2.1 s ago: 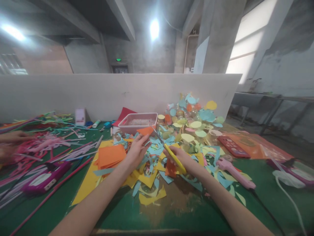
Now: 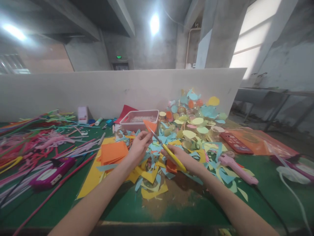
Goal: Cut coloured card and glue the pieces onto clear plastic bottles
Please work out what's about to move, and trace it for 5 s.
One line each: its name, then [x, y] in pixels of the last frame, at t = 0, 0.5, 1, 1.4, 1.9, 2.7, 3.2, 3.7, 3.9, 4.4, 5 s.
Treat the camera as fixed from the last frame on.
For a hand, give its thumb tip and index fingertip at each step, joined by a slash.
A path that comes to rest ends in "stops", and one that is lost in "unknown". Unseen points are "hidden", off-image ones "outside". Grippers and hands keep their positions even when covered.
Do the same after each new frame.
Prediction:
small orange card piece: [151, 127] [149, 127] [150, 128] [154, 131] [155, 131] [153, 132] [153, 132] [155, 134] [154, 134] [154, 143] [156, 141]
yellow-handled scissors: [167, 150] [167, 151] [166, 151] [168, 151] [168, 151] [168, 150] [168, 151] [169, 151] [168, 150] [175, 145] [172, 149]
left hand: [153, 134]/[150, 137] [153, 134]/[149, 137] [154, 136]/[151, 139] [157, 137]/[153, 141] [157, 137]/[153, 141] [153, 135]/[151, 139] [155, 136]/[153, 138] [156, 137]/[151, 144] [157, 137]/[150, 145] [150, 136]/[143, 134] [154, 145]/[154, 146]
right hand: [158, 153]/[167, 156] [157, 152]/[167, 157] [157, 154]/[166, 157] [157, 153]/[166, 155] [158, 151]/[165, 155] [157, 151]/[166, 157] [158, 153]/[167, 156] [159, 151]/[167, 156] [158, 150]/[170, 157] [169, 143]/[175, 151] [171, 151]/[176, 152]

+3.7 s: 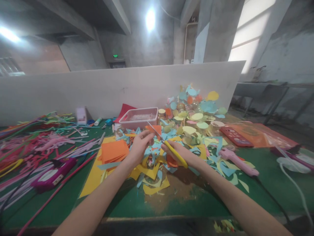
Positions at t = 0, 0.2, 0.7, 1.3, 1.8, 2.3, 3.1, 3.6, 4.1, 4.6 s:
small orange card piece: [155, 130] [154, 130] [154, 140] [156, 138] [163, 139] [162, 138] [170, 138] [173, 137] stops
yellow-handled scissors: [169, 146] [168, 146] [175, 141] [172, 145] [174, 149] stops
left hand: [156, 134]/[151, 140] [156, 133]/[150, 141] [150, 133]/[143, 131] [154, 141]/[154, 143] [161, 139]/[161, 140] [161, 137]/[157, 135] [167, 143]/[165, 138] [149, 112]/[148, 113] unknown
right hand: [159, 147]/[167, 152] [159, 146]/[171, 152] [169, 139]/[175, 147] [172, 147]/[176, 148] [165, 142]/[163, 140] [162, 146]/[164, 139] [170, 134]/[169, 136] [174, 132]/[173, 133] stops

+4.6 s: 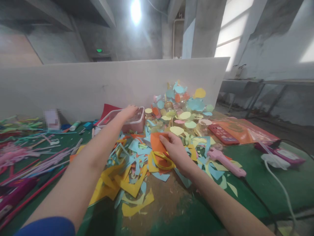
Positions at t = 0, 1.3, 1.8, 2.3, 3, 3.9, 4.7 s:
small orange card piece: [158, 142] [148, 165] stops
small clear plastic bottle: [136, 111] [135, 149] [132, 147] [134, 145] [131, 144] [130, 142] [130, 142]
pink hot glue gun: [226, 163] [217, 156] hidden hidden [164, 132] [162, 136] [163, 136]
left hand: [141, 110]/[140, 108] [140, 154]/[135, 136] [139, 151]/[134, 141] [138, 149]/[134, 139] [136, 147]/[132, 139] [133, 146]/[131, 140] [133, 146]/[130, 139]
right hand: [160, 136]/[157, 138] [217, 163]/[224, 164] unknown

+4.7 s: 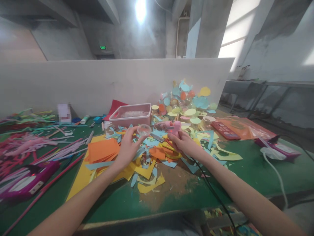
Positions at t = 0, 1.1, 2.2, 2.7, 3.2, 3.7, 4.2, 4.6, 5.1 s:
small clear plastic bottle: [142, 132] [139, 130] [139, 130] [139, 131] [143, 132] [148, 135] stops
right hand: [167, 134]/[177, 146] [166, 134]/[176, 146] [165, 137]/[178, 150] [166, 137]/[178, 149] [169, 131]/[178, 143] [168, 133]/[173, 140] [168, 133]/[174, 142] [168, 132]/[174, 140] [166, 136]/[171, 143]

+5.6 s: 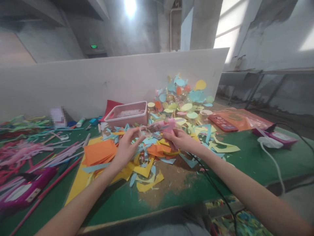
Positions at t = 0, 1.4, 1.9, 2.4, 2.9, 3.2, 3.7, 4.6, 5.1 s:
small orange card piece: [156, 151] [156, 151] [152, 152] [159, 131] [156, 130] [155, 130] [147, 131] stops
small clear plastic bottle: [143, 132] [136, 128] [135, 128] [138, 129] [145, 133] [145, 133] [144, 135] [140, 136] [139, 137]
pink hot glue gun: [166, 125] [214, 138] [224, 145] stops
left hand: [144, 136]/[143, 129] [137, 130]/[133, 127] [136, 130]/[133, 127] [139, 132]/[135, 127] [145, 137]/[143, 130] [146, 138]/[143, 132] [147, 139]/[144, 133] [147, 138]/[145, 133] [145, 137]/[143, 132]
right hand: [162, 134]/[168, 141] [206, 141]/[206, 140] [156, 157]/[151, 151] [165, 132]/[158, 131] [160, 131]/[153, 128] [159, 131]/[153, 127] [156, 135]/[146, 129] [151, 140]/[143, 130] [156, 147]/[143, 131]

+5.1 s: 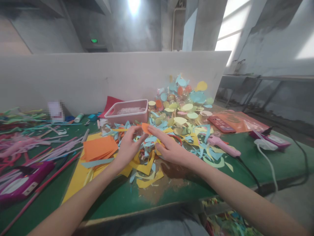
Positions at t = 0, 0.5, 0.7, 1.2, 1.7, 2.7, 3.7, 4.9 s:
small orange card piece: [146, 128] [146, 129] [147, 128] [149, 129] [153, 142] [153, 157] [143, 123] [134, 124]
yellow-handled scissors: [162, 144] [162, 144] [162, 144] [162, 144] [162, 144] [162, 144] [166, 141] [165, 132]
small clear plastic bottle: [140, 134] [141, 134] [141, 134] [142, 135] [146, 140] [149, 150] [137, 129] [134, 133]
left hand: [146, 134]/[145, 130] [147, 135]/[145, 130] [147, 135]/[145, 130] [148, 135]/[145, 128] [152, 142]/[151, 136] [155, 153]/[158, 145] [141, 129]/[136, 124] [136, 134]/[133, 129]
right hand: [157, 145]/[145, 128] [156, 146]/[144, 129] [155, 146]/[144, 129] [158, 137]/[151, 122] [176, 120]/[169, 121] [169, 125]/[165, 125] [165, 143]/[169, 137] [158, 132]/[160, 132]

